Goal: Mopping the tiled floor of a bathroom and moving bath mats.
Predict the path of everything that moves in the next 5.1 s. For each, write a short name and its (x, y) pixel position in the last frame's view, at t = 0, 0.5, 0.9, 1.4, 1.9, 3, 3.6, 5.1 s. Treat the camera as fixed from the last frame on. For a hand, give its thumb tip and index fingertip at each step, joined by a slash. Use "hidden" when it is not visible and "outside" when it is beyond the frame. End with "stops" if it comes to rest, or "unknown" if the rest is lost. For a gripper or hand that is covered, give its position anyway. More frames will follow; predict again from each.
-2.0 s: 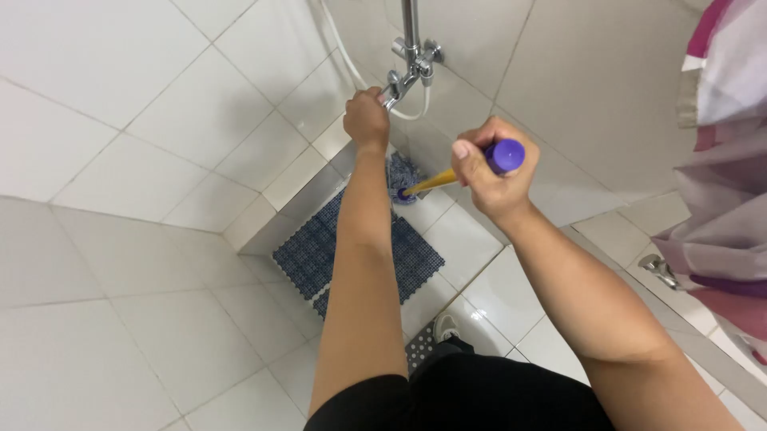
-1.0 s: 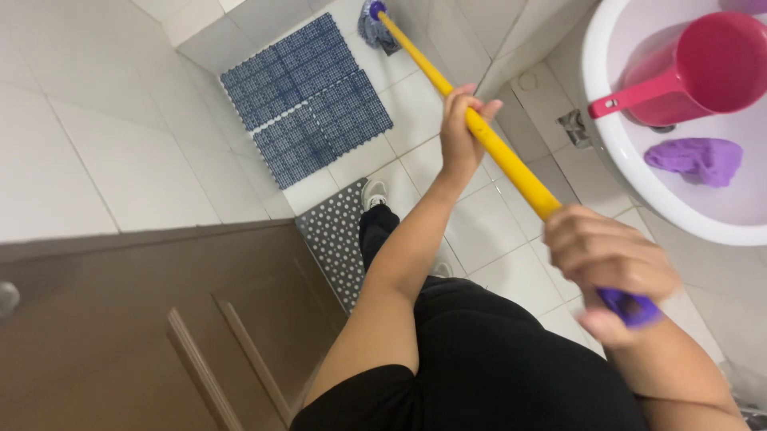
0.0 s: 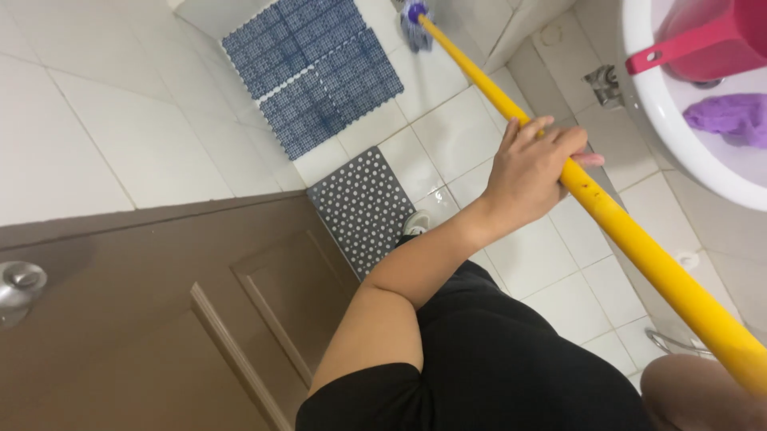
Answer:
mop with yellow handle: (509, 110) (460, 112) (453, 97) (451, 106) (560, 241) (506, 199) (541, 230) (448, 332)
left hand: (582, 166)/(575, 151) (502, 138)/(488, 134) (484, 150)/(477, 123) (503, 135)/(484, 132) (615, 256)/(588, 250) (516, 209)/(504, 203) (555, 237)/(539, 230) (509, 293)/(496, 294)
right hand: outside/(753, 354) (585, 328)/(556, 299) (514, 243)/(515, 255) (548, 315)/(548, 301) outside (567, 361)/(579, 376) (590, 424)/outside outside

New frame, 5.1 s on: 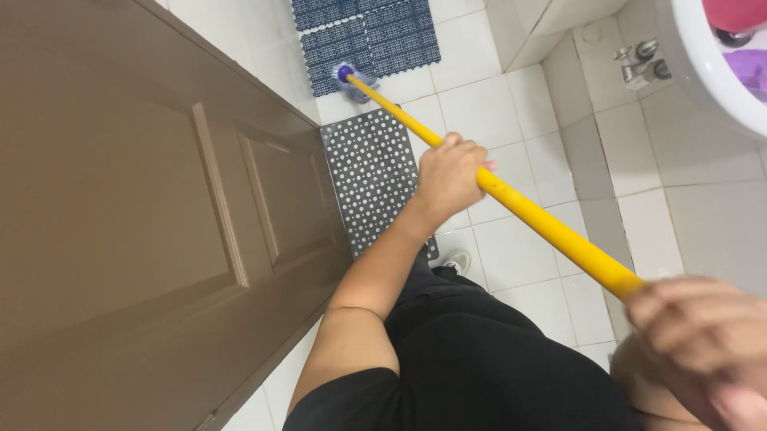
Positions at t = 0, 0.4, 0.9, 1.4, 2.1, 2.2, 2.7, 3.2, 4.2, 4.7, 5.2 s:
mop with yellow handle: (433, 139) (402, 132) (524, 126) (555, 125) (518, 119) (494, 122) (399, 162) (371, 111) outside (375, 40) (397, 124)
blue plastic mat tile: (332, 51) (332, 51) (332, 51) (332, 51) (332, 51) (332, 51) (332, 51) (332, 51) (332, 51) (332, 51) (358, 58)
blue plastic mat tile: (401, 38) (401, 38) (401, 38) (401, 38) (401, 38) (401, 38) (401, 38) (401, 38) (401, 38) (401, 38) (425, 18)
left hand: (496, 167)/(482, 169) (443, 154)/(429, 159) (550, 162)/(531, 163) (576, 164)/(557, 163) (561, 148)/(537, 156) (542, 148)/(517, 155) (446, 174)/(432, 180) (425, 139)/(410, 147) (356, 6)/(351, 5) (424, 83)/(416, 88) (426, 151)/(419, 154)
right hand: (696, 372)/(679, 365) (507, 228)/(522, 244) (604, 262)/(620, 282) (608, 272)/(629, 295) outside/(678, 430) outside (574, 303)/(581, 308) (543, 260)/(555, 261) (395, 40)/(395, 43) (534, 129)/(536, 135) (510, 237)/(513, 238)

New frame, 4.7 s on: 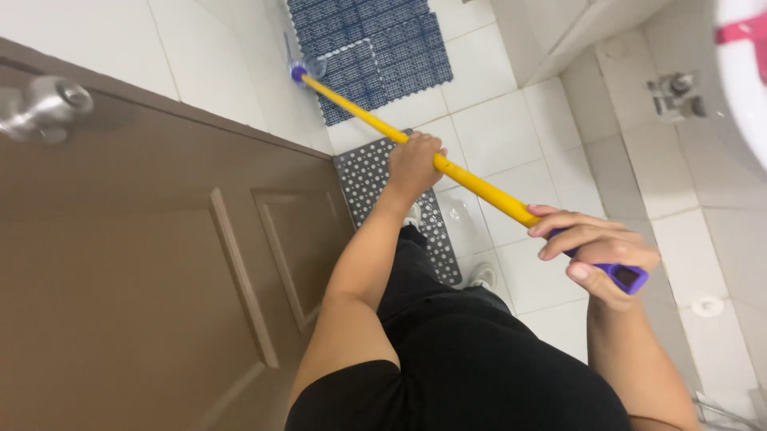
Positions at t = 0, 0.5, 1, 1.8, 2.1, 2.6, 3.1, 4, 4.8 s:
mop with yellow handle: (395, 135) (421, 205) (404, 157) (442, 175) (434, 153) (528, 187) (580, 150) (572, 138) (600, 156)
blue plastic mat tile: (350, 81) (389, 137) (364, 93) (360, 106) (345, 93) (347, 75) stops
blue plastic mat tile: (411, 57) (443, 89) (423, 57) (429, 71) (429, 71) (429, 71) (448, 74) (450, 62) (412, 51)
left hand: (445, 152)/(437, 157) (449, 210)/(443, 214) (434, 174)/(431, 174) (483, 185)/(473, 185) (472, 163)/(466, 161) (588, 219)/(580, 216) (601, 177)/(597, 175) (575, 170)/(557, 171) (596, 195)/(580, 191)
right hand: (579, 269)/(580, 266) (552, 348)/(555, 346) (519, 276)/(522, 275) (560, 322)/(579, 329) (545, 274)/(557, 278) outside outside/(765, 394) (666, 384)/(686, 385) (725, 342)/(715, 346)

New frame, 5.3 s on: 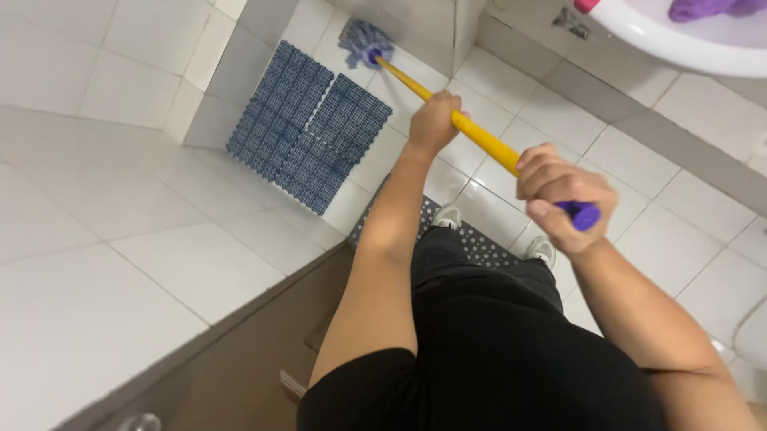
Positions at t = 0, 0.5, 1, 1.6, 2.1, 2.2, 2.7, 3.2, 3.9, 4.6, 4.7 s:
mop with yellow handle: (425, 96) (421, 118) (480, 207) (506, 233) (512, 244) (512, 243) (485, 199) (369, 68) outside outside outside
left hand: (467, 125)/(457, 121) (496, 137)/(479, 136) (524, 214)/(508, 212) (528, 241)/(519, 238) (536, 247)/(524, 246) (538, 242)/(522, 243) (549, 213)/(523, 209) (402, 70)/(404, 81) outside (311, 21)/(320, 13) (303, 20)/(315, 10)
right hand: (534, 214)/(543, 221) outside/(680, 426) (612, 397)/(625, 416) (627, 421)/outside outside outside/(652, 429) (602, 294)/(615, 292) (325, 21)/(340, 20) outside outside outside

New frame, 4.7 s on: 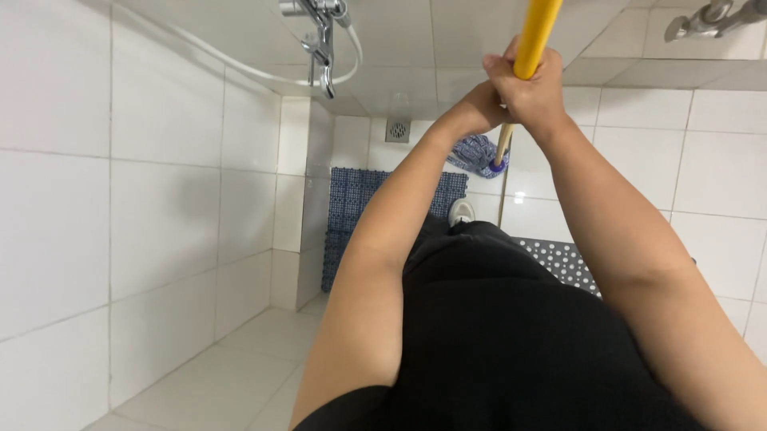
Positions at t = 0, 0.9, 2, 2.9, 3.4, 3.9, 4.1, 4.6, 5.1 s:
mop with yellow handle: (526, 68) (559, 197) (718, 59) (750, 136) outside outside outside outside (728, 255)
left hand: (521, 116)/(521, 99) (553, 262)/(547, 255) (656, 121)/(636, 126) (702, 149)/(693, 131) outside outside outside (746, 287)/(741, 272) (640, 304)/(632, 291)
right hand: (488, 61)/(509, 75) (536, 196)/(547, 219) (703, 39)/(713, 65) outside outside outside outside outside (697, 420)/(660, 408)

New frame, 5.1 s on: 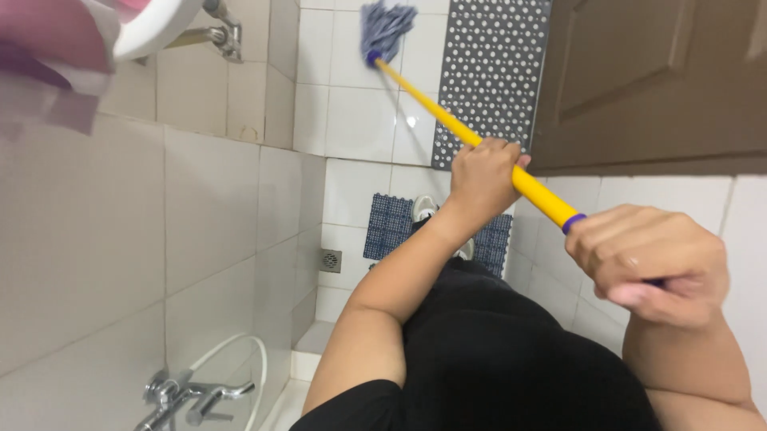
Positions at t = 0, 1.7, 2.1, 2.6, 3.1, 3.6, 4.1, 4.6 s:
mop with yellow handle: (465, 134) (547, 225) (536, 201) outside outside outside outside outside
left hand: (526, 159)/(512, 165) (629, 267)/(608, 275) (578, 219)/(556, 229) (506, 45)/(497, 36) outside (612, 17)/(580, 14) (691, 91)/(652, 82) (686, 90)/(661, 73)
right hand: (622, 299)/(615, 298) outside outside/(655, 430) (467, 108)/(493, 116) outside (579, 6)/(615, 21) (712, 126)/(731, 139) (733, 102)/(749, 124)

